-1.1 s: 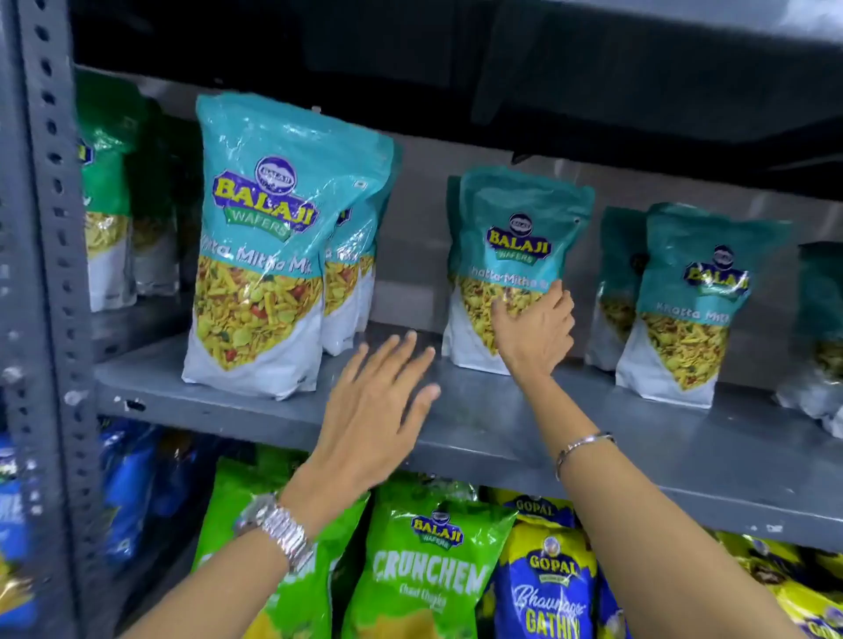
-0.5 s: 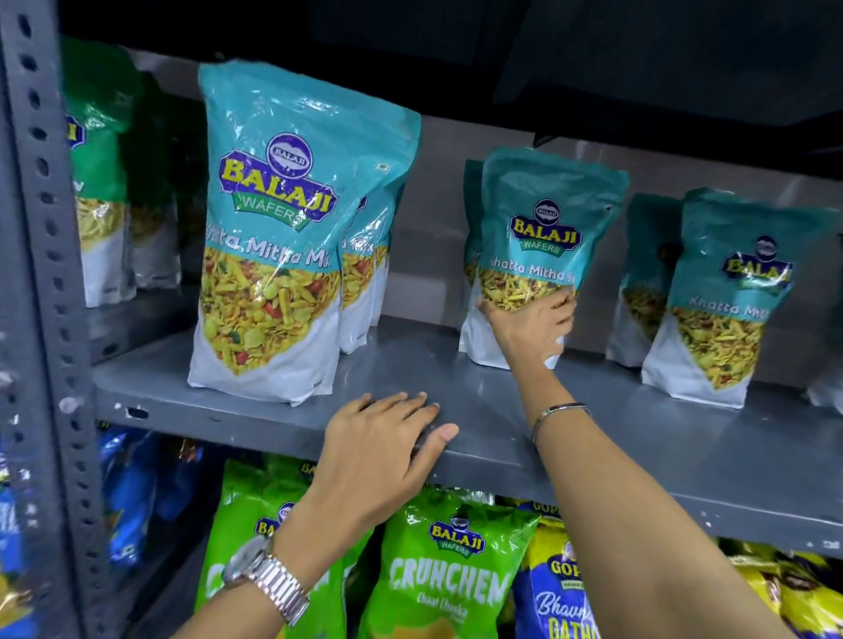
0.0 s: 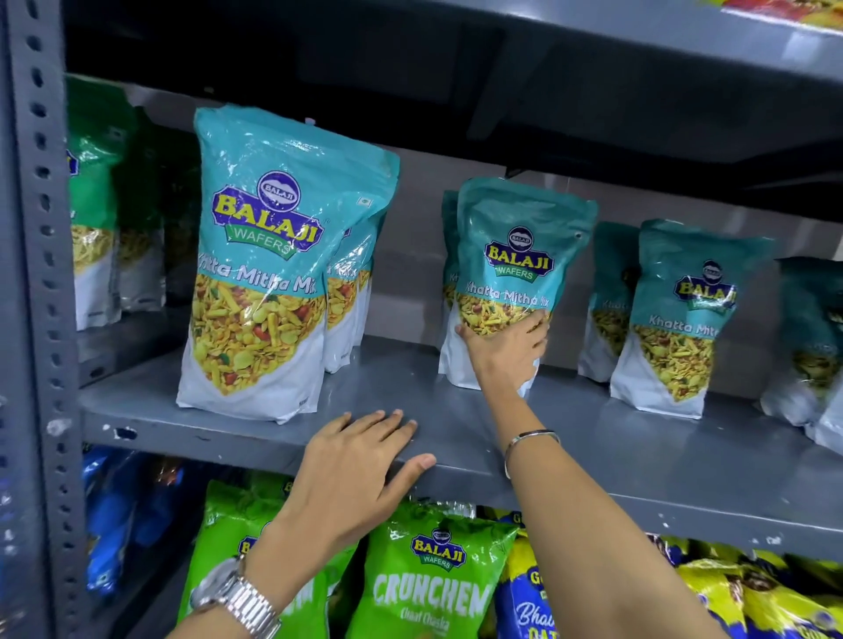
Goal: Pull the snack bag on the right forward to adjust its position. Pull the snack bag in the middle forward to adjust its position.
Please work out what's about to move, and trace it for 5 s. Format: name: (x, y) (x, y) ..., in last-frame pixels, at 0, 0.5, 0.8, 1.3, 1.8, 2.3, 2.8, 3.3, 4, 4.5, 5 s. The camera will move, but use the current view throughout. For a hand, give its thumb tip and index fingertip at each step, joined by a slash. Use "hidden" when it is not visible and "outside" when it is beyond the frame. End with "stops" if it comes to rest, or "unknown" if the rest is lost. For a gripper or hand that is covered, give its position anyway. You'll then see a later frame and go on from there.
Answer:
teal Balaji snack pouch: (511, 287) (521, 294) (530, 298) stops
teal Balaji snack pouch: (681, 319) (681, 319) (681, 319) (681, 319) (681, 319) (681, 319) (681, 319) (690, 316) (702, 322) (776, 344) (836, 362)
left hand: (428, 443)/(407, 434) (430, 447)/(406, 438) (427, 458)/(403, 438) (425, 460)/(401, 440) (426, 459)/(403, 437) (460, 477)/(457, 434) (694, 496)/(660, 463) (694, 500)/(648, 479) (695, 502)/(649, 477) stops
right hand: (459, 322)/(550, 311) (460, 342)/(568, 324) (460, 353)/(579, 333) (457, 360)/(588, 339) (459, 363)/(588, 339) (648, 339)/(745, 338) (754, 365)/(824, 376) (653, 340)/(733, 346) (657, 351)/(736, 352) (715, 393)/(826, 385) (753, 423)/outside

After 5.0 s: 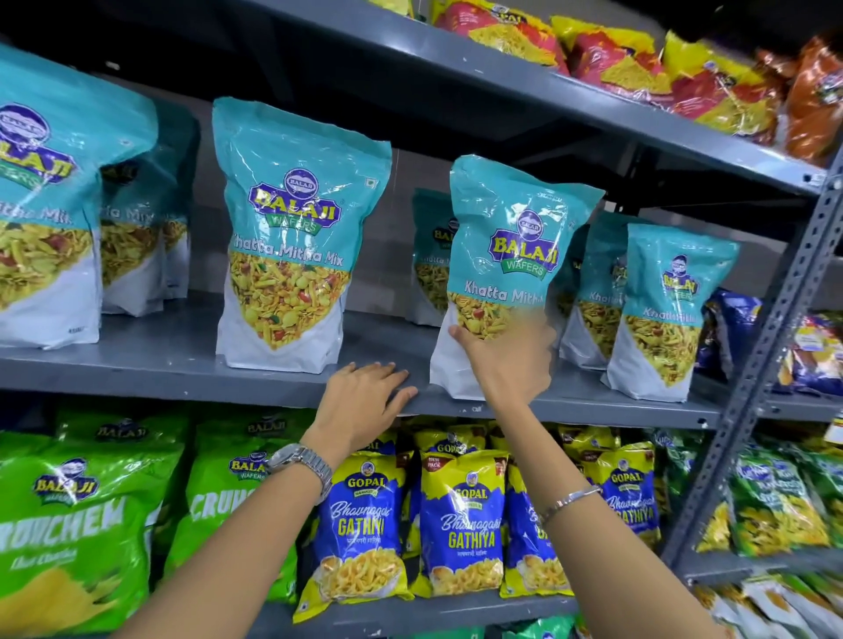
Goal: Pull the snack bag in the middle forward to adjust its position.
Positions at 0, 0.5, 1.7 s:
right hand: (451, 324)/(540, 309) (456, 330)/(539, 311) (446, 321)/(522, 305)

